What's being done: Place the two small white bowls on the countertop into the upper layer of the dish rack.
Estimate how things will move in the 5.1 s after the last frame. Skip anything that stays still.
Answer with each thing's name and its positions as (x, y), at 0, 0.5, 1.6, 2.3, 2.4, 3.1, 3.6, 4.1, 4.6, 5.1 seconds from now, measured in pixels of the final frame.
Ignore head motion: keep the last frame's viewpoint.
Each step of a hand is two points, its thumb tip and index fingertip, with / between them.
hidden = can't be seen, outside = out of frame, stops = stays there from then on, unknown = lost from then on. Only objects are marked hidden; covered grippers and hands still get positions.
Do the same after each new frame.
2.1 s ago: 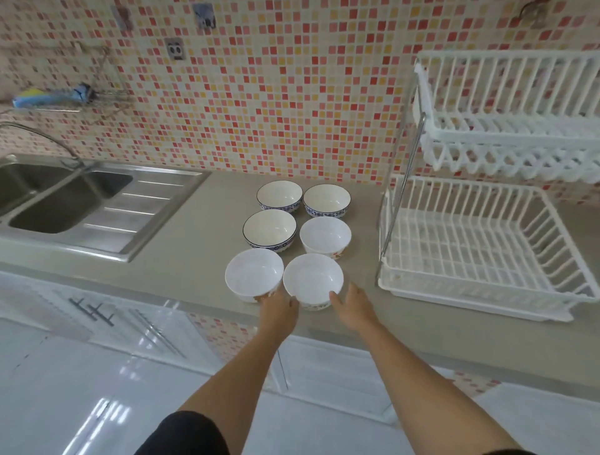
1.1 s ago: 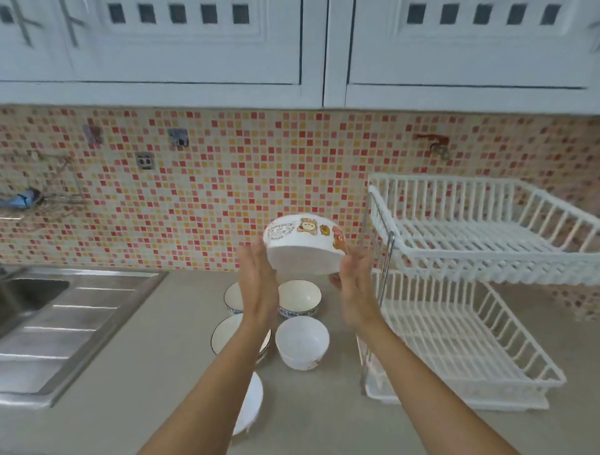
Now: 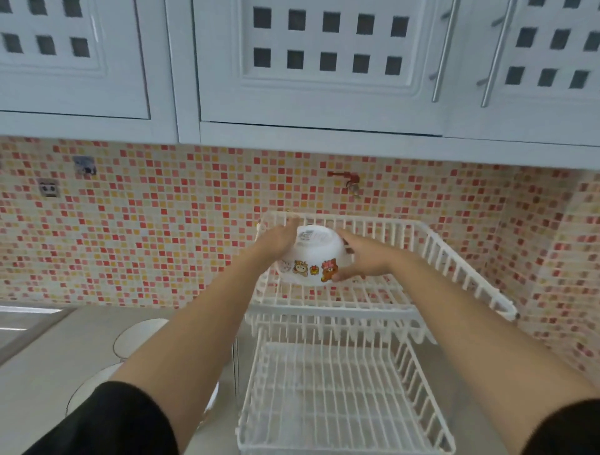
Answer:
white bowl with cartoon bears: (314, 255) (310, 265) (308, 273) stops
white bowl with cartoon bears: outside outside outside outside (34, 453) (135, 202) (299, 194) (322, 243) (313, 262) (312, 260)
left hand: (299, 211)/(293, 232) (304, 235)/(296, 243) (72, 376)/(73, 375) outside outside (95, 183)/(123, 181) (285, 186)/(280, 177) (314, 246)/(304, 225) (308, 264)/(305, 238) (298, 239)/(290, 209)
right hand: (328, 279)/(325, 230) (331, 286)/(326, 244) (102, 338)/(127, 306) outside (86, 434)/(99, 437) (203, 215)/(207, 164) (304, 220)/(316, 171) (327, 261)/(330, 221) (322, 279)/(320, 239) (317, 260)/(319, 218)

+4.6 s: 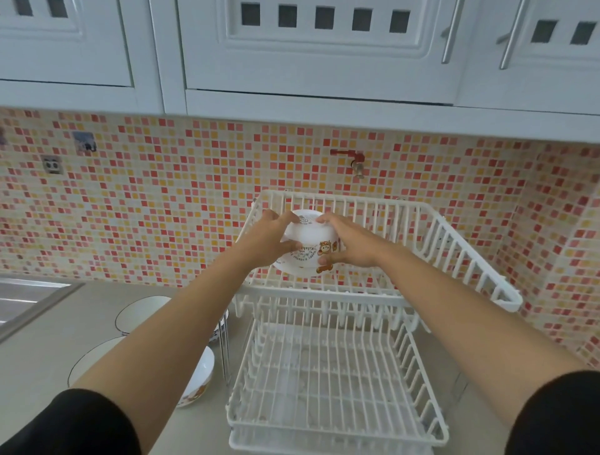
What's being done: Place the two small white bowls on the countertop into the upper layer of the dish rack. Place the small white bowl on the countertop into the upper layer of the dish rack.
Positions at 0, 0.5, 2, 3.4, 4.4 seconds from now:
white bowl with cartoon bears: (306, 242) (303, 240) (285, 251) stops
white bowl with colorful print: (197, 377) (197, 377) (199, 376) (304, 219) (303, 246)
left hand: (300, 244)/(298, 218) (289, 217)/(282, 186) (153, 400)/(153, 364) (251, 181)/(286, 202) (261, 196)/(262, 202)
right hand: (315, 260)/(316, 219) (308, 240)/(314, 196) (199, 395)/(212, 383) (306, 263)/(338, 177) (321, 271)/(332, 203)

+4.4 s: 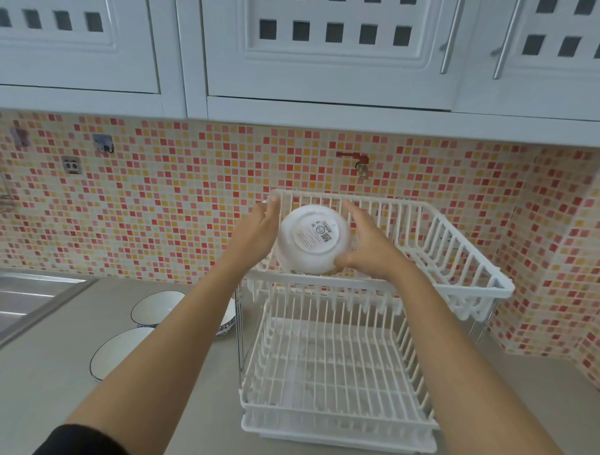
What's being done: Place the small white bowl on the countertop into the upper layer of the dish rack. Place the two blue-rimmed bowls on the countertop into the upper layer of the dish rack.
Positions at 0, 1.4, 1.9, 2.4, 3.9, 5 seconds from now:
blue-rimmed bowl with geometric band: (118, 354) (130, 355) (103, 286) (140, 116) (396, 247) (390, 250)
left hand: (278, 192)/(276, 198) (93, 373)/(90, 358) (76, 272)/(80, 263) (87, 93)/(109, 102) (399, 215)/(383, 224) (389, 183)/(379, 189)
right hand: (331, 260)/(340, 199) (147, 371)/(158, 363) (124, 278)/(143, 266) (178, 108)/(196, 114) (427, 278)/(402, 230) (411, 223)/(405, 185)

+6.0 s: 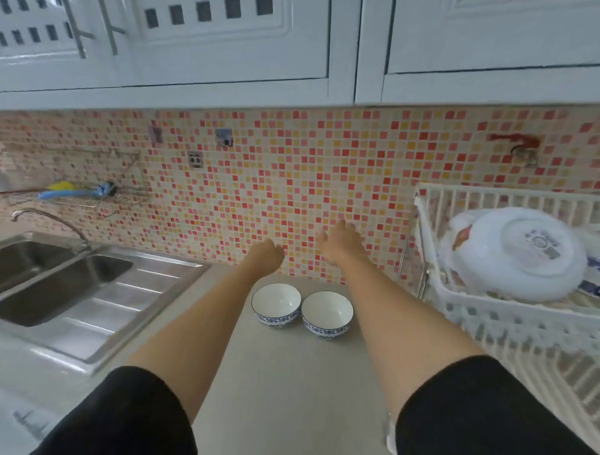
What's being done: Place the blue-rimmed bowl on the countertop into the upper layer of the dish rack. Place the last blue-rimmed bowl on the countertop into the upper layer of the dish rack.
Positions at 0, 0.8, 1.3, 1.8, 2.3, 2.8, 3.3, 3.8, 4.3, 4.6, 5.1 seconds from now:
blue-rimmed floral bowl: (327, 313) (327, 312) (321, 312) (295, 203) (468, 80) outside outside outside outside (599, 251) (599, 251)
left hand: (277, 246)/(271, 254) (309, 322)/(306, 328) (293, 313)/(295, 308) (248, 185)/(269, 185) (407, 77)/(428, 77) outside outside outside outside (495, 168)/(470, 154) (291, 208)/(282, 196)
right hand: (322, 229)/(344, 217) (338, 329)/(342, 331) (336, 333)/(341, 313) (324, 191)/(332, 191) outside/(588, 21) outside outside outside outside (537, 182)/(529, 144) (328, 204)/(338, 185)

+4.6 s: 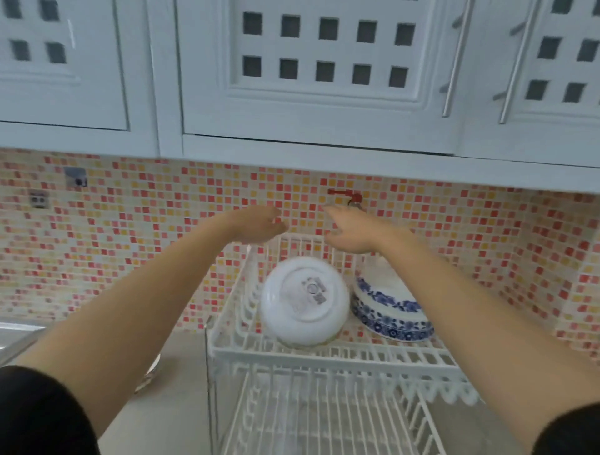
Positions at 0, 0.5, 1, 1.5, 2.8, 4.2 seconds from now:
blue-rimmed floral bowl: (150, 372) (150, 372) (150, 372) (127, 370) (296, 154) (414, 306)
left hand: (290, 222)/(282, 208) (113, 259)/(112, 246) (89, 362)/(80, 362) (87, 389)/(84, 388) (235, 152)/(244, 128) (406, 347)/(398, 259)
right hand: (322, 235)/(322, 202) (158, 254)/(178, 233) (134, 346)/(164, 334) (137, 389)/(149, 387) (327, 162)/(362, 105) (442, 359)/(440, 251)

